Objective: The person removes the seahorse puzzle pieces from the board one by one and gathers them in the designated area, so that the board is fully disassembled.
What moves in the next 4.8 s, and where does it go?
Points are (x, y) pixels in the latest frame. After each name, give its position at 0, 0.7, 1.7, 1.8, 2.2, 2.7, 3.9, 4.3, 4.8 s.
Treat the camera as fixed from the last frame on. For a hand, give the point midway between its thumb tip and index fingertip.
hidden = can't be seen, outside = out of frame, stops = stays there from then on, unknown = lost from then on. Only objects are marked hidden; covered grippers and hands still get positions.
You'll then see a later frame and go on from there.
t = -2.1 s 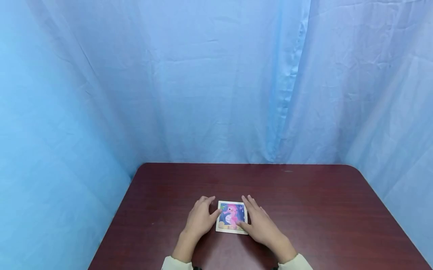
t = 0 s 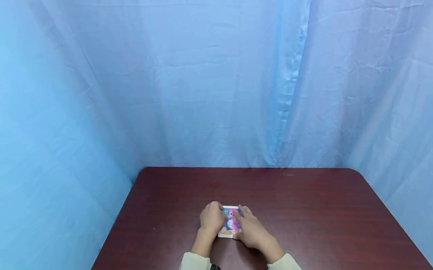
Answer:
blue-green corner puzzle piece: (226, 212) (225, 211) (207, 208) (203, 208) (193, 211) stops
left hand: (227, 211) (226, 211) (208, 203) (205, 204) (194, 207) (189, 208) (227, 217) stops

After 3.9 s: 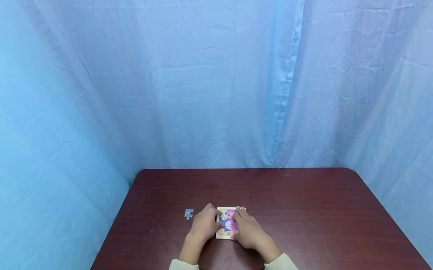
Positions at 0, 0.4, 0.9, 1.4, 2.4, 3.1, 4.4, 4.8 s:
blue and white edge puzzle piece: (224, 223) (224, 223) (224, 222) (223, 221) (208, 224) (188, 226) hidden (189, 224)
left hand: (225, 218) (226, 219) (224, 220) (224, 219) (212, 218) (190, 220) (206, 218) (219, 225)

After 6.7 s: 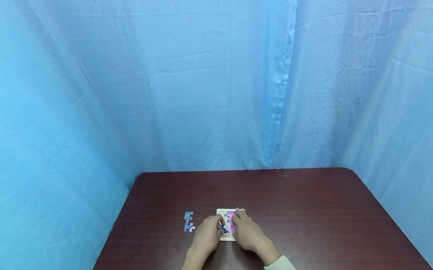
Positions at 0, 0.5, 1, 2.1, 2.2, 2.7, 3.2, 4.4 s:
sandy yellow and blue corner puzzle piece: (223, 232) (214, 233) (199, 240) (189, 240) (189, 240) (186, 239) hidden (184, 239)
left hand: (227, 227) (220, 229) (205, 233) (194, 229) (193, 229) (190, 229) (211, 222) (229, 216)

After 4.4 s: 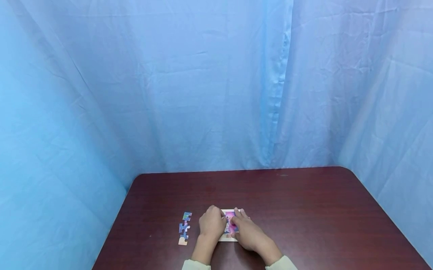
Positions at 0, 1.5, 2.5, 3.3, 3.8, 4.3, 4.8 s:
pink seahorse head puzzle piece: (229, 215) (214, 215) (197, 219) stops
left hand: (228, 216) (211, 212) (197, 215) (227, 219) stops

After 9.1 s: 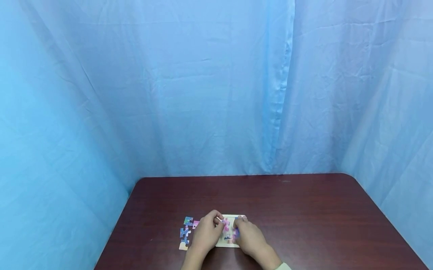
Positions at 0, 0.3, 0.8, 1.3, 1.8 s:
pink seahorse body puzzle piece: (226, 226) (223, 228) (213, 232) (203, 234) (198, 236)
left hand: (227, 220) (225, 223) (216, 226) (207, 226) (201, 230)

